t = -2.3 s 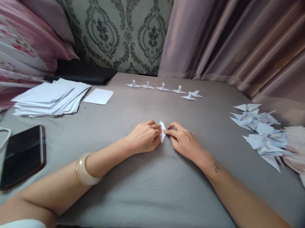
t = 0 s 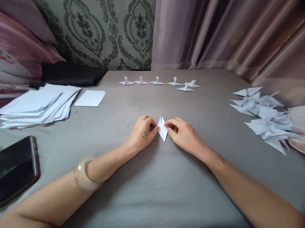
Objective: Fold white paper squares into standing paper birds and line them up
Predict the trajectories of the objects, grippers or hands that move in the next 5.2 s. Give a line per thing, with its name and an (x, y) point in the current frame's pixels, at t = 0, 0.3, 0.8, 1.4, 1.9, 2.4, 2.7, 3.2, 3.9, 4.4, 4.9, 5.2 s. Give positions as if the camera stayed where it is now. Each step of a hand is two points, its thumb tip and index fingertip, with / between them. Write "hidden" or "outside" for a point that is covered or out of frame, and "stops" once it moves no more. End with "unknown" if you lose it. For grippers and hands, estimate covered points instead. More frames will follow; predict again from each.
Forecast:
white folded paper bird: (163, 129) (162, 129) (163, 129) (163, 126) (163, 125) stops
left hand: (157, 127)/(156, 129) (153, 133)/(160, 130) (157, 132)/(157, 134) (159, 132)/(156, 133) (158, 129)/(158, 132) (158, 127)/(157, 131) (159, 126)/(157, 131) (159, 127)/(156, 131) (158, 127)/(161, 129) (155, 132)/(159, 134) (153, 131)/(158, 134) (157, 131)/(157, 129)
right hand: (170, 128)/(164, 127) (173, 132)/(163, 129) (173, 132)/(164, 129) (173, 132)/(165, 130) (170, 130)/(167, 130) (170, 127)/(167, 130) (169, 126)/(168, 130) (168, 126)/(168, 130) (168, 126)/(169, 129) (169, 130)/(160, 131) (171, 132)/(162, 132) (168, 128)/(170, 122)

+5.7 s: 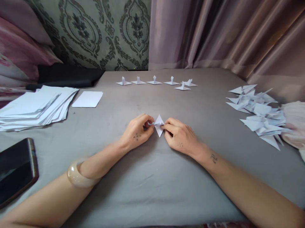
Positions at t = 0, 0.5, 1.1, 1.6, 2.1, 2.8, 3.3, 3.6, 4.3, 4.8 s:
left hand: (152, 127)/(154, 124) (156, 127)/(160, 128) (157, 124)/(156, 126) (156, 122)/(155, 125) (155, 124)/(155, 125) (154, 124)/(153, 120) (156, 123)/(156, 124) (157, 123)/(159, 124) (156, 123)/(155, 126) (155, 124)/(155, 126)
right hand: (168, 130)/(162, 132) (166, 129)/(163, 125) (164, 125)/(163, 127) (163, 123)/(164, 127) (165, 125)/(163, 125) (172, 123)/(167, 117) (166, 124)/(163, 127) stops

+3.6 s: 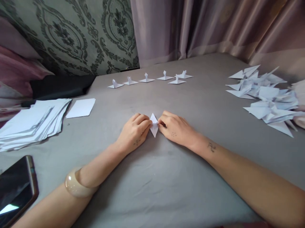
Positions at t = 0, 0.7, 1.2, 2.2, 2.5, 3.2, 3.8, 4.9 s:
left hand: (150, 125)/(153, 124) (151, 124)/(150, 127) (150, 126)/(150, 127) (149, 127)/(151, 119) (155, 125)/(155, 117) (156, 125)/(155, 126) (152, 123)/(155, 126) (153, 124)/(157, 124)
right hand: (161, 124)/(160, 127) (160, 124)/(160, 127) (160, 124)/(159, 126) (167, 122)/(161, 118) (166, 123)/(161, 120) (160, 124)/(159, 123) (155, 123)/(155, 125) (152, 121)/(157, 125)

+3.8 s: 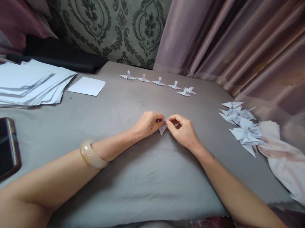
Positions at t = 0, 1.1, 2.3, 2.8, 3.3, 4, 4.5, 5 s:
right hand: (168, 122)/(167, 123) (166, 120)/(167, 124) (169, 123)/(174, 124) (170, 122)/(175, 125) (169, 122)/(167, 122) (173, 121)/(170, 123) stops

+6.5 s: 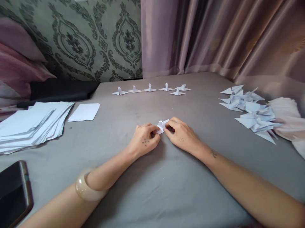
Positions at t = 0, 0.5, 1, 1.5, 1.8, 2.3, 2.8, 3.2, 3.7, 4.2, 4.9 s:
white folded paper bird: (162, 126) (159, 131) (159, 131) (158, 131) (158, 131) (158, 132) (159, 131) (159, 131) (160, 130) (152, 124) (144, 119)
left hand: (156, 135)/(161, 133) (157, 130)/(159, 129) (157, 129)/(159, 129) (156, 129)/(159, 131) (157, 130)/(160, 130) (158, 129)/(161, 129) (158, 129)/(161, 130) (158, 129)/(161, 131) (159, 128)/(162, 130) (151, 120)/(152, 122) (141, 122)/(138, 119)
right hand: (165, 129)/(165, 130) (163, 128)/(160, 128) (164, 129)/(162, 130) (159, 127)/(160, 131) (160, 126)/(161, 132) (160, 129)/(164, 131) (160, 129)/(164, 131) (160, 128)/(164, 130) (162, 130)/(168, 130) (168, 123)/(173, 124) (169, 126)/(172, 127)

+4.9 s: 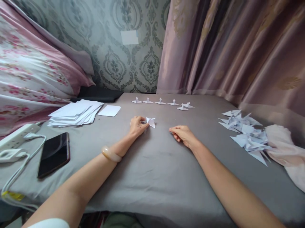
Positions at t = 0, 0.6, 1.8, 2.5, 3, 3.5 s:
white folded paper bird: (151, 122) (152, 121) (170, 107) stops
left hand: (148, 124)/(146, 121) (150, 121)/(150, 122) (168, 107)/(166, 109) (160, 110)/(158, 112) (129, 113)/(129, 113) (118, 113)/(112, 111)

